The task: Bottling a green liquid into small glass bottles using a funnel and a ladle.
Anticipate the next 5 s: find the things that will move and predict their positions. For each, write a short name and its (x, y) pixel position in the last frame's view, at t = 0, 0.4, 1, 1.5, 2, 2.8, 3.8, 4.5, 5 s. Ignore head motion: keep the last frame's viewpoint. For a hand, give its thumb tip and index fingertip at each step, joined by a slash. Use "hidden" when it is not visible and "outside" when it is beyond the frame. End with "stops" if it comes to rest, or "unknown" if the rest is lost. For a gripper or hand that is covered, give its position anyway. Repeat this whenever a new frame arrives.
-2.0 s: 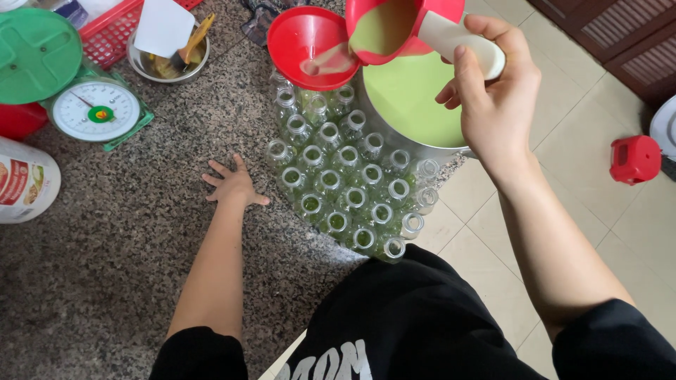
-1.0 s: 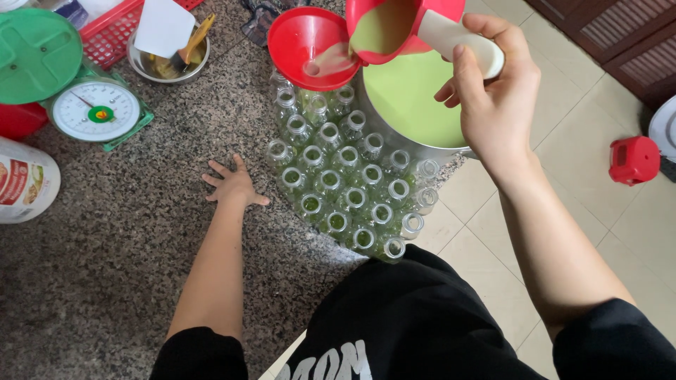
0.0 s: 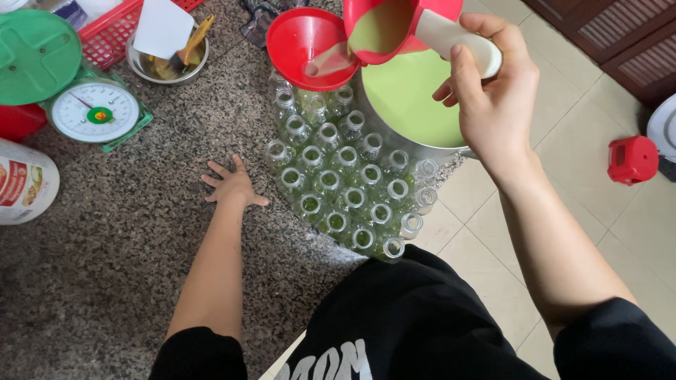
right hand: (456, 49)/(465, 28) (456, 50)/(465, 29) (452, 50)/(460, 29) (449, 51)/(458, 30) (448, 51)/(456, 31) (447, 52)/(456, 31) (443, 54)/(450, 31) stops

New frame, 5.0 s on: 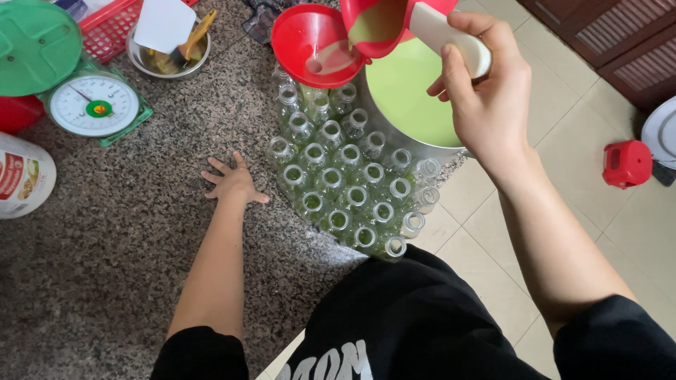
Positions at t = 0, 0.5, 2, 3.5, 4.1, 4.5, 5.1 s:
red ladle with white handle: (398, 21) (398, 20) (392, 18) (500, 76) (509, 74) (493, 84) (473, 66)
red plastic funnel: (317, 45) (317, 45) (317, 45) (317, 45) (300, 24) (307, 24) (293, 38)
right hand: (445, 50)/(454, 28) (444, 49)/(453, 27) (438, 49)/(444, 27) (575, 114)/(562, 97) (543, 136)/(542, 128) (516, 148)/(518, 136) (502, 122)/(505, 111)

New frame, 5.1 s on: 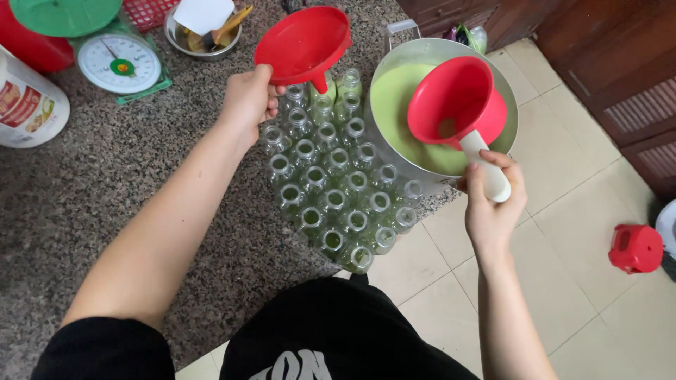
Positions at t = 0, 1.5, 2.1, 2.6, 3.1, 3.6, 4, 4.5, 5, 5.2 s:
red ladle with white handle: (458, 108) (443, 61) (393, 57) stops
red plastic funnel: (303, 47) (315, 83) stops
left hand: (270, 71)/(279, 84) (230, 107)/(228, 103) (246, 193)/(216, 171) (245, 201)/(215, 162) (245, 202)/(216, 164) stops
right hand: (475, 165)/(481, 155) (511, 112)/(520, 97) (455, 95)/(465, 86) (446, 100)/(456, 91) (450, 100)/(461, 91) stops

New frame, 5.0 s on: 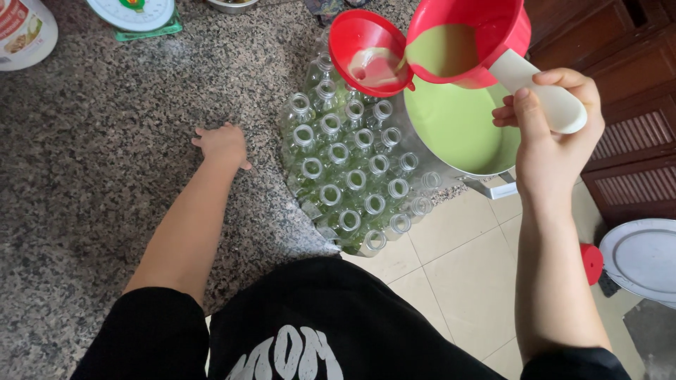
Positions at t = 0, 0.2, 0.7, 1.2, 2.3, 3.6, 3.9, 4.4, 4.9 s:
right hand: (526, 92)/(537, 86) (526, 92)/(536, 86) (524, 92)/(536, 86) (525, 93)/(536, 86) (521, 94)/(534, 87) (516, 94)/(528, 88) (515, 95)/(529, 88) (512, 96)/(524, 89) (508, 95)/(522, 90)

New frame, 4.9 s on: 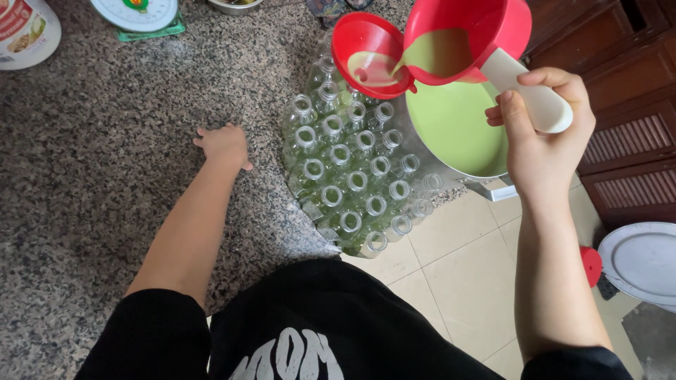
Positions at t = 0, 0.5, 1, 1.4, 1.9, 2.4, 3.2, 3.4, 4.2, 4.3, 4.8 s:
right hand: (509, 96)/(523, 91) (507, 96)/(522, 90) (507, 96)/(522, 90) (507, 95)/(520, 90) (507, 95)/(520, 90) (504, 96)/(517, 91) (504, 96)/(516, 91) (503, 97)/(514, 89) (496, 98)/(509, 90) (495, 98)/(507, 90) (490, 99)/(502, 93)

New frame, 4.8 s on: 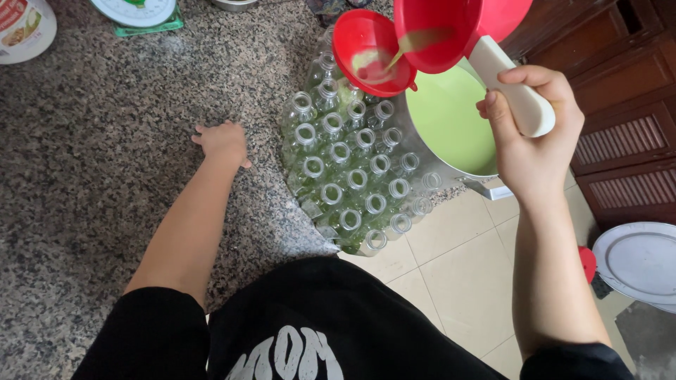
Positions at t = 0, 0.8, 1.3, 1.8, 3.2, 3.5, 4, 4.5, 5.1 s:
red ladle with white handle: (465, 33) (448, 33) (507, 78) (472, 102) (479, 46) (476, 45) (477, 47) stops
right hand: (492, 94)/(504, 88) (485, 97)/(501, 88) (507, 129)/(518, 121) (506, 138)/(514, 132) (530, 93)/(549, 87) (529, 91)/(548, 83) (529, 92)/(548, 86) (530, 92)/(551, 83) (547, 89)/(567, 84)

